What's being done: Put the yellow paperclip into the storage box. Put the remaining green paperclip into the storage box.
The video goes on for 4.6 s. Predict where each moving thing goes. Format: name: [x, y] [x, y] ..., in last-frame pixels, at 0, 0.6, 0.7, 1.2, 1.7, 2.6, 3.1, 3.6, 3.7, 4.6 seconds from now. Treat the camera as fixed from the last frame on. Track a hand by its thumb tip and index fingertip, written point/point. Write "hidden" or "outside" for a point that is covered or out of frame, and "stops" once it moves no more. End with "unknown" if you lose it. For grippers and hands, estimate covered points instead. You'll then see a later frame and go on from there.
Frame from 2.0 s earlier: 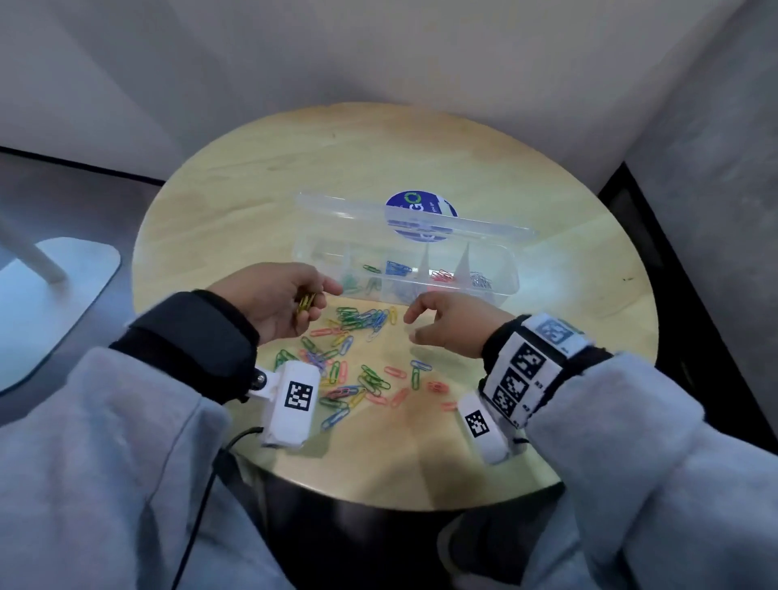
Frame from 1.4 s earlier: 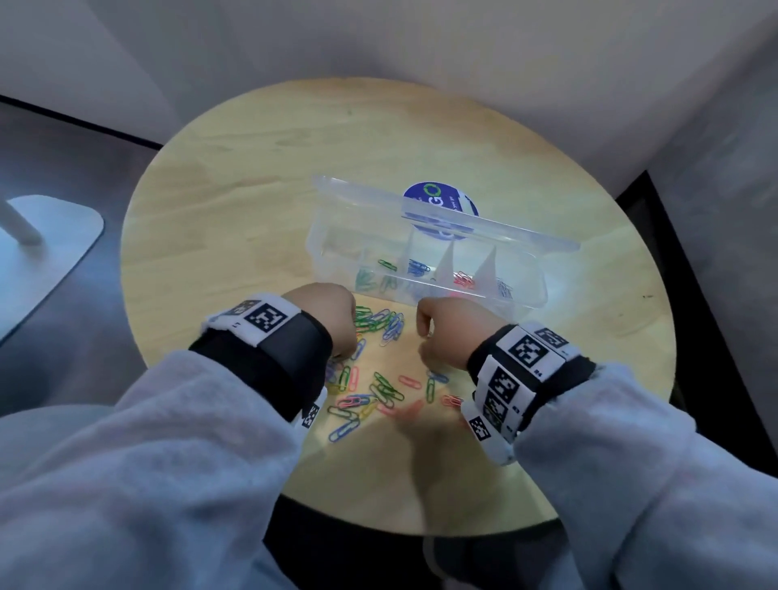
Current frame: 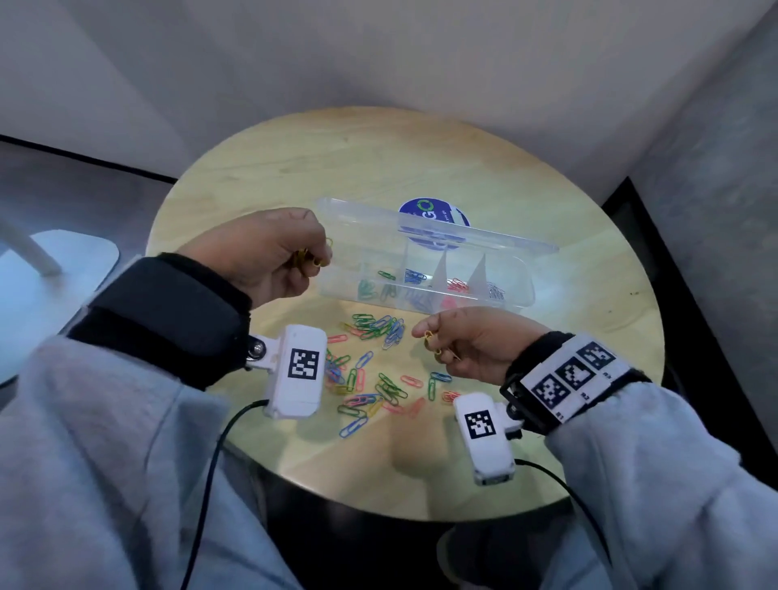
bunch of yellow paperclips: [304, 258] [302, 278] [303, 282] [316, 258] [330, 244] [342, 263] stops
bunch of yellow paperclips: [438, 348] [445, 359] [447, 358] [422, 308] [366, 250] hidden hidden hidden hidden hidden
bunch of green paperclips: hidden hidden hidden hidden hidden [367, 323] [370, 336] [411, 347] [416, 339] [397, 336]
left hand: [320, 253]/[311, 242] [310, 265]/[322, 261] [321, 268]/[330, 268] [307, 251]/[335, 233] [321, 237]/[332, 224] [329, 318]/[338, 324] [317, 356]/[328, 348] [338, 345]/[337, 342] [348, 334]/[349, 325] [376, 366]/[359, 345]
right hand: [431, 345]/[422, 335] [416, 345]/[423, 346] [418, 342]/[425, 346] [435, 325]/[405, 294] [375, 263]/[356, 232] [399, 343]/[382, 323] [382, 332]/[374, 325] [408, 339]/[399, 335] [422, 332]/[410, 328] [395, 345]/[391, 324]

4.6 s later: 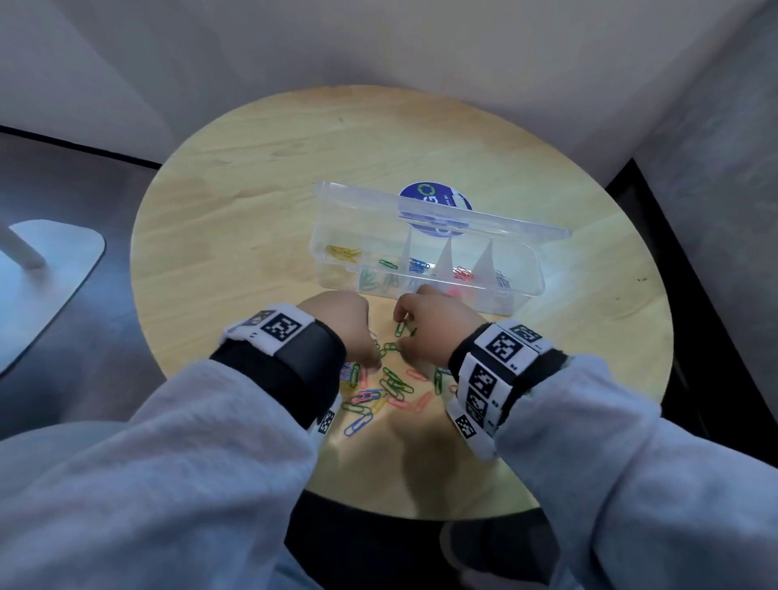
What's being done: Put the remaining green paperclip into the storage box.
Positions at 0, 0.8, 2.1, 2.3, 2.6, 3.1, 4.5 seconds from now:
bunch of green paperclips: hidden [376, 342] hidden hidden hidden hidden [380, 249]
bunch of green paperclips: [401, 328] [403, 347] hidden hidden hidden [444, 327] [388, 262]
left hand: [380, 361]/[361, 339] [374, 349]/[369, 345] [352, 344]/[337, 342] [352, 355]/[337, 346] [358, 355]/[351, 353] [369, 301]/[361, 291] [369, 245]/[376, 212]
right hand: [400, 338]/[395, 316] [410, 353]/[413, 348] [436, 348]/[432, 337] [437, 353]/[425, 347] [433, 362]/[434, 358] [453, 342]/[466, 333] [411, 259]/[394, 229]

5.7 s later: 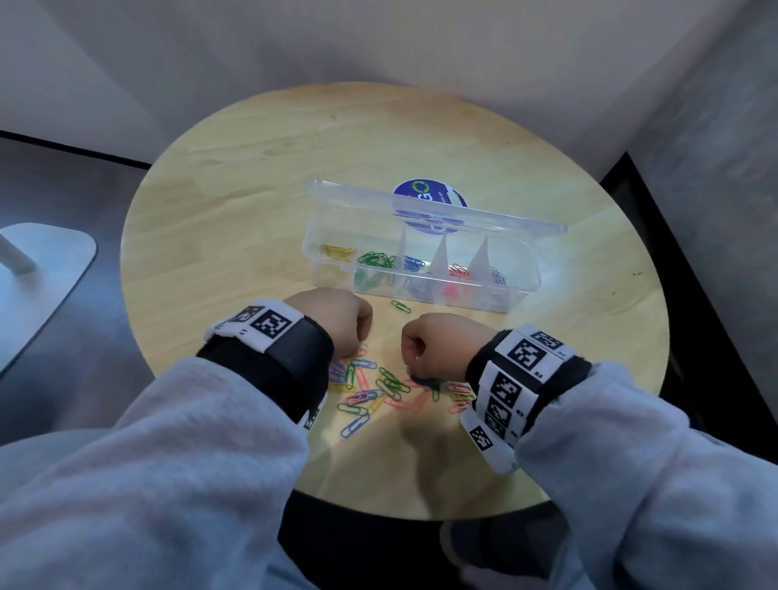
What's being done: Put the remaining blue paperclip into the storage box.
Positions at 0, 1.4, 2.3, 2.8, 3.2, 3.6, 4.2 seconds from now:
clear plastic storage box: [424, 246] [424, 246] [424, 246] [424, 246] [412, 251] [431, 245] [446, 248]
white paperclips: hidden [387, 334] [493, 256] hidden hidden hidden hidden
left hand: [362, 344]/[361, 337] [375, 311]/[399, 288] [282, 333]/[290, 340] [288, 341]/[300, 347] [290, 365]/[305, 355] [299, 386]/[319, 372] [310, 376]/[325, 369]
right hand: [416, 360]/[414, 361] [391, 342]/[356, 312] [501, 272]/[479, 247] [527, 267]/[503, 239] [486, 296]/[479, 292] [499, 278]/[493, 280] [475, 317]/[473, 300]

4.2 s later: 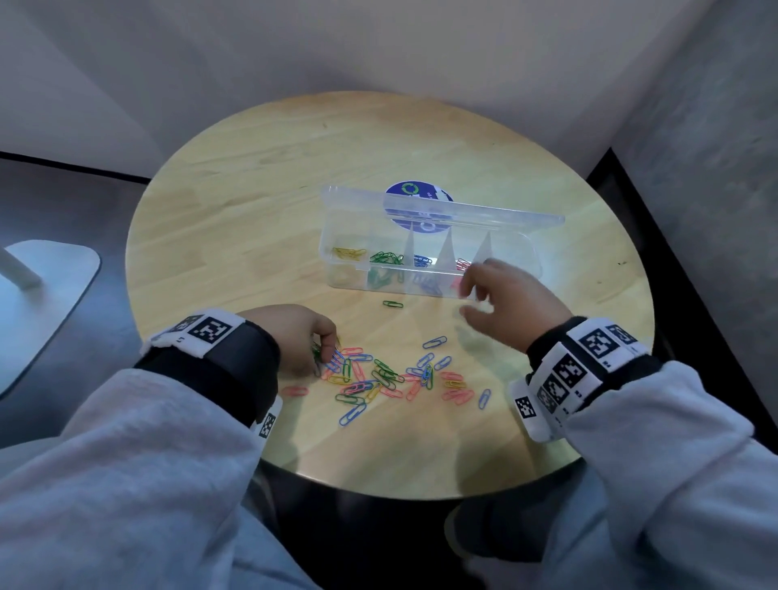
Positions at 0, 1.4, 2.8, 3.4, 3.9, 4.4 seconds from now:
bunch of blue paperclips: hidden [360, 304] [326, 302] hidden hidden [334, 315]
bunch of blue paperclips: hidden [452, 333] [432, 351] [453, 345] hidden hidden
left hand: [308, 369]/[322, 362] [351, 318]/[346, 307] [346, 295]/[348, 283] [335, 358]/[340, 351] [341, 360]/[340, 356] [348, 310]/[348, 305]
right hand: [463, 307]/[461, 292] [450, 332]/[439, 326] [420, 341]/[427, 343] [450, 362]/[437, 352] [432, 383]/[432, 368] [443, 375]/[441, 376]

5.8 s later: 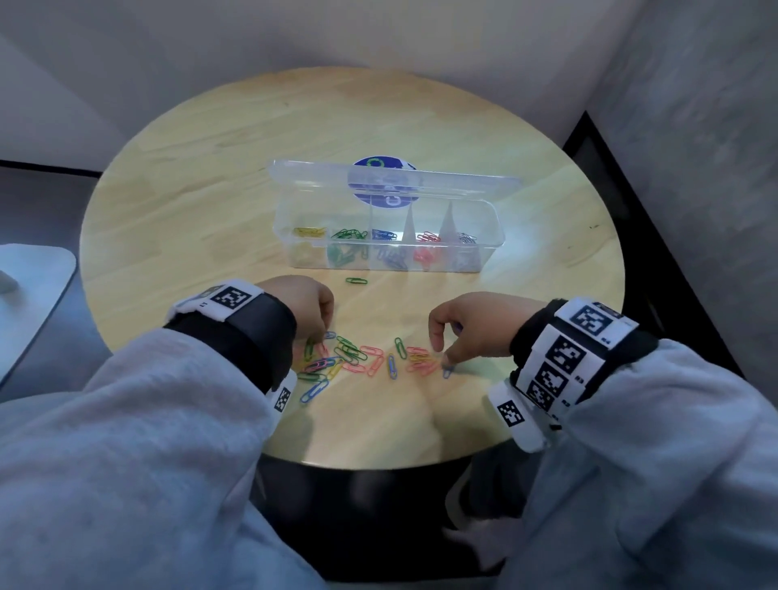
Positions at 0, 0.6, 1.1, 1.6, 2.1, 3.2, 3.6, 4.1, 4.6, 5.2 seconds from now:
bunch of blue paperclips: hidden hidden [292, 293] hidden hidden hidden [333, 335] [339, 325] [342, 324] hidden
single yellow paperclip: hidden hidden hidden hidden hidden hidden [414, 362] [412, 352] [410, 341] [401, 316]
left hand: [320, 332]/[324, 327] [327, 322]/[319, 318] [300, 285]/[323, 266] [341, 336]/[334, 334] [333, 361]/[335, 359] [333, 365]/[336, 363] [352, 337]/[343, 325] [364, 313]/[375, 312] [359, 308]/[362, 310] [399, 318]/[397, 328]
right hand: [440, 364]/[435, 349] [458, 365]/[464, 361] [433, 326]/[430, 312] [403, 348]/[420, 344] [392, 368]/[402, 362] [406, 362]/[416, 359] [422, 341]/[421, 343] [422, 355]/[427, 357] [411, 347]/[422, 347] [405, 327]/[415, 323]

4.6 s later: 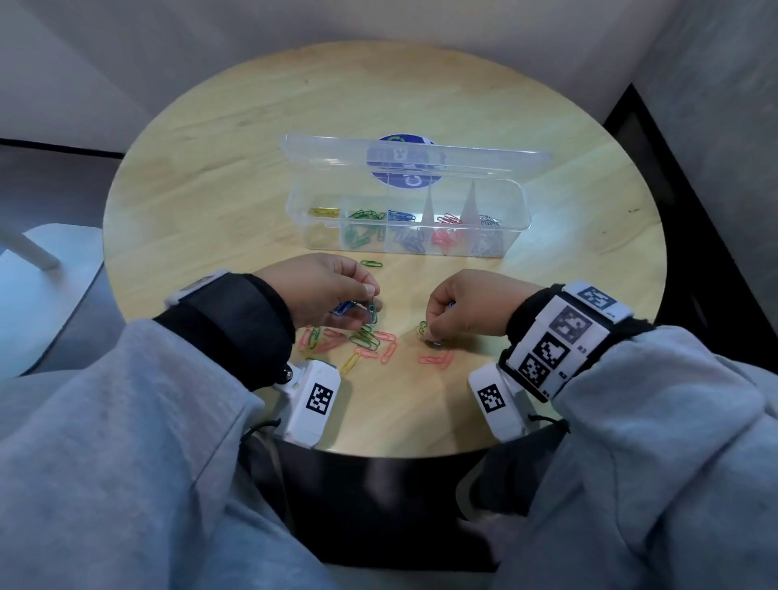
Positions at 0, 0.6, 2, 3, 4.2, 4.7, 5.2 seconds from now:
bunch of blue paperclips: [353, 308] hidden hidden hidden [318, 276] [386, 222] [389, 190]
bunch of blue paperclips: hidden hidden [443, 321] hidden [426, 313] [530, 220] [456, 197]
single yellow paperclip: [423, 328] [414, 302] [363, 311] [367, 306] [367, 306] hidden hidden
left hand: [370, 292]/[373, 294] [412, 303]/[409, 314] [373, 296]/[358, 301] [325, 377]/[319, 367] [328, 254]/[335, 245] [392, 178]/[414, 190] [382, 168]/[408, 166]
right hand: [424, 334]/[435, 335] [418, 313]/[428, 309] [427, 317]/[419, 313] [373, 386]/[390, 375] [413, 343]/[414, 343] [518, 210]/[516, 193] [468, 208]/[445, 180]

